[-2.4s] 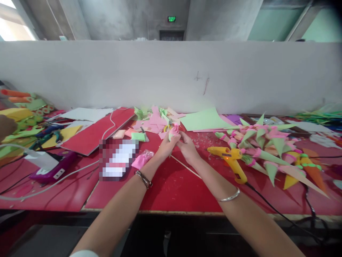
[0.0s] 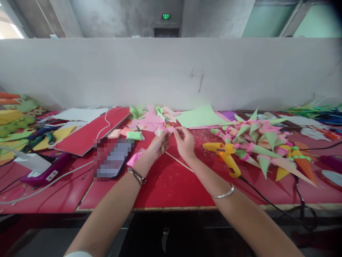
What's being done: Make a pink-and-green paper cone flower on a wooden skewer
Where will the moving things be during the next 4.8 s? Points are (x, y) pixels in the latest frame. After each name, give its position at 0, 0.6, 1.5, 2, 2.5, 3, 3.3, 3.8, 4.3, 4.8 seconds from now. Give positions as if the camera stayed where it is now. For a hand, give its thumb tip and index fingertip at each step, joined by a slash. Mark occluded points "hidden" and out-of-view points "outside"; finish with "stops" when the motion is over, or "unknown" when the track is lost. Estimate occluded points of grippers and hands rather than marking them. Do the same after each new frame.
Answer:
left hand: (169, 128)/(169, 134) (173, 131)/(172, 134) (176, 136)/(174, 136) (176, 138)/(174, 137) (177, 138)/(172, 139) (178, 141)/(173, 139) (177, 142)/(173, 140) (174, 134)/(171, 136) (172, 132)/(170, 137) (172, 131)/(170, 136)

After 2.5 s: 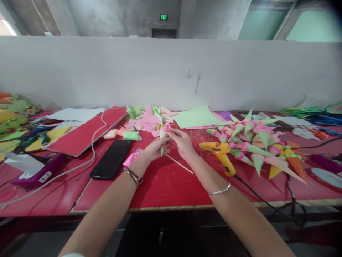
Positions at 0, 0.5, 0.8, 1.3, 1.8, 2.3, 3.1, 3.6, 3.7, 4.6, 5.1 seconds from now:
green paper cone with pink swirl top: (164, 135) (164, 135) (163, 134) (160, 135) (159, 134) (159, 134) (157, 137) (154, 146) (153, 145) (157, 139) (158, 141)
left hand: (173, 138)/(168, 139) (174, 141)/(170, 139) (173, 142)/(170, 140) (171, 134)/(168, 136) (169, 132)/(167, 137) (169, 131)/(167, 136) (165, 136)/(164, 145) (164, 143)/(164, 148) (163, 143)/(163, 148) (164, 137)/(160, 149) (165, 140)/(164, 151)
right hand: (168, 133)/(168, 131) (169, 132)/(169, 132) (168, 134)/(168, 129) (169, 133)/(167, 131) (169, 134)/(168, 135) (172, 131)/(171, 132) (165, 139)/(164, 143) (162, 138)/(164, 143) (163, 138)/(164, 143) (168, 138)/(168, 141) (168, 137)/(168, 138)

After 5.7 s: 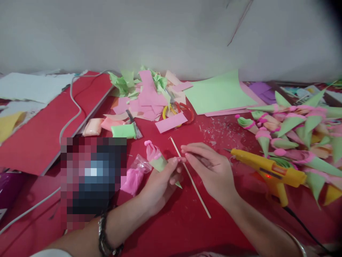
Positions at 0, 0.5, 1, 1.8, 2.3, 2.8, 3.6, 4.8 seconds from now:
green paper cone with pink swirl top: (157, 159) (155, 161) (156, 161) (158, 157) (160, 156) (159, 153) (166, 160) (174, 161)
small piece of pink clay: (180, 159) (177, 160) (177, 158) (182, 158) (185, 157) (181, 154) (186, 171) (190, 176)
left hand: (179, 157)/(180, 166) (176, 157)/(179, 171) (177, 158)/(179, 169) (180, 157)/(177, 170) (181, 159)/(183, 160) (178, 153)/(180, 165) (187, 165)/(188, 167) (191, 172)/(195, 173)
right hand: (187, 155)/(181, 150) (185, 163)/(176, 160) (182, 162)/(176, 161) (183, 160)/(182, 160) (187, 152)/(189, 156) (186, 154)/(186, 153) (196, 149)/(194, 161) (195, 149)/(191, 149)

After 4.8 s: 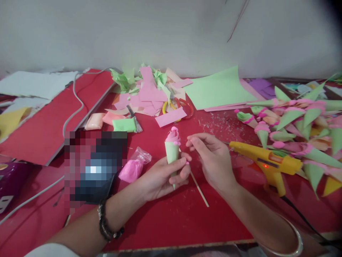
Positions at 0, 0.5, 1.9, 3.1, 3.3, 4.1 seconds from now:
green paper cone with pink swirl top: (172, 150) (175, 154) (173, 154) (168, 140) (168, 140) (172, 144)
small piece of pink clay: (187, 163) (188, 172) hidden hidden hidden hidden
left hand: (188, 160)/(192, 161) (190, 164)/(188, 175) (190, 160)/(186, 167) (180, 146)/(172, 159) (181, 146)/(173, 159) (185, 156)/(180, 165)
right hand: (192, 138)/(189, 139) (187, 139)/(188, 144) (173, 140)/(175, 145) (178, 137)/(176, 135) (176, 138)/(175, 138) (175, 139)/(173, 135)

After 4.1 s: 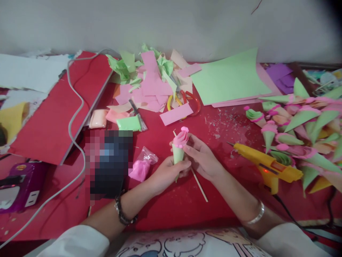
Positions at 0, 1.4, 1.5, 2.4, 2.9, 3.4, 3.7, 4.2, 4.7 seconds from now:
green paper cone with pink swirl top: (179, 148) (162, 138) (164, 138) (170, 140) (165, 137) (165, 137) (170, 140) (178, 145) (184, 151)
left hand: (191, 161)/(185, 168) (176, 145)/(182, 146) (176, 145)/(181, 147) (184, 149)/(182, 154) (179, 146)/(179, 148) (180, 146)/(178, 151) (182, 150)/(181, 156) (186, 158)/(181, 168) (193, 171)/(186, 177)
right hand: (183, 146)/(179, 139) (184, 147)/(181, 147) (183, 148)/(178, 145) (190, 142)/(187, 144) (185, 144)/(183, 145) (183, 147)/(183, 148) (188, 142)/(183, 143) (193, 138)/(191, 135) (197, 140)/(188, 140)

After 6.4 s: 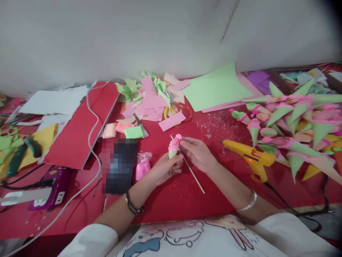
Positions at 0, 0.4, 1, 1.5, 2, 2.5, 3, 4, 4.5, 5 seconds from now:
green paper cone with pink swirl top: (174, 148) (171, 145) (172, 147) (172, 148) (175, 150) (175, 144) (167, 141) (163, 140) stops
left hand: (186, 156)/(178, 160) (181, 153)/(174, 158) (182, 155)/(176, 156) (183, 158)/(176, 160) (187, 164)/(180, 166) (183, 155)/(177, 162) (176, 147)/(172, 156) (176, 147)/(172, 153) (175, 147)/(170, 156) (175, 149)/(174, 154)
right hand: (180, 142)/(177, 139) (184, 139)/(184, 137) (178, 147)/(175, 146) (176, 149)/(178, 147) (175, 151)/(174, 145) (182, 142)/(178, 137) (177, 150)/(174, 151) (181, 141)/(182, 141) (179, 147)/(175, 145) (178, 149)/(172, 145)

